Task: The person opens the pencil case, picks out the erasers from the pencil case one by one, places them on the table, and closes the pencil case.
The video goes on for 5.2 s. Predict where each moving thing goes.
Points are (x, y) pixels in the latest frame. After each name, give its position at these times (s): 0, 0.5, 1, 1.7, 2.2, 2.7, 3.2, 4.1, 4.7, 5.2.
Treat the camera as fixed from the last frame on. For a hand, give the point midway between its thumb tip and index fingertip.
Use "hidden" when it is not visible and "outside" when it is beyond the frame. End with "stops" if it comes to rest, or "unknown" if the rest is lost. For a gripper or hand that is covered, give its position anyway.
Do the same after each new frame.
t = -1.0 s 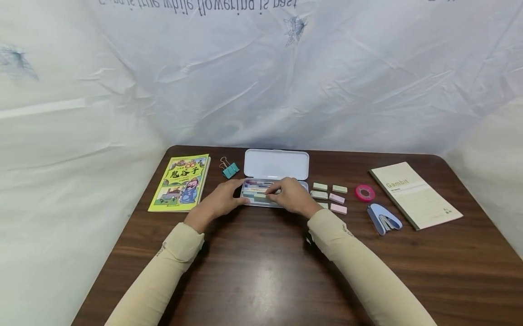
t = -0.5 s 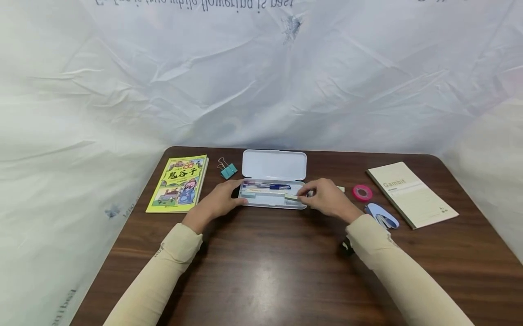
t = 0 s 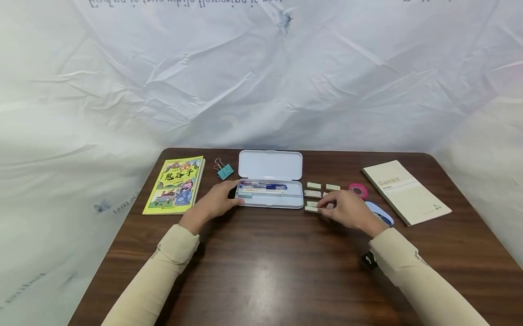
light blue eraser: (245, 197) (245, 197) (245, 197) (245, 197) (245, 197) (245, 197) (246, 196) (261, 190) (322, 205) (329, 216)
right hand: (320, 211) (322, 216) (323, 219) (312, 209) (265, 197) (251, 195) (249, 197) (267, 195) (330, 208) (338, 221)

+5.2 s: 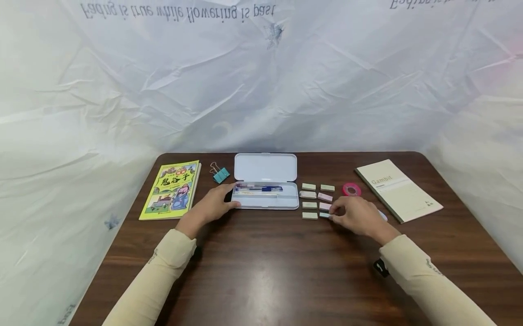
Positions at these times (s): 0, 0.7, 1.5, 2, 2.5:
right hand: (333, 219) (334, 226) (303, 167) (296, 160) (289, 192)

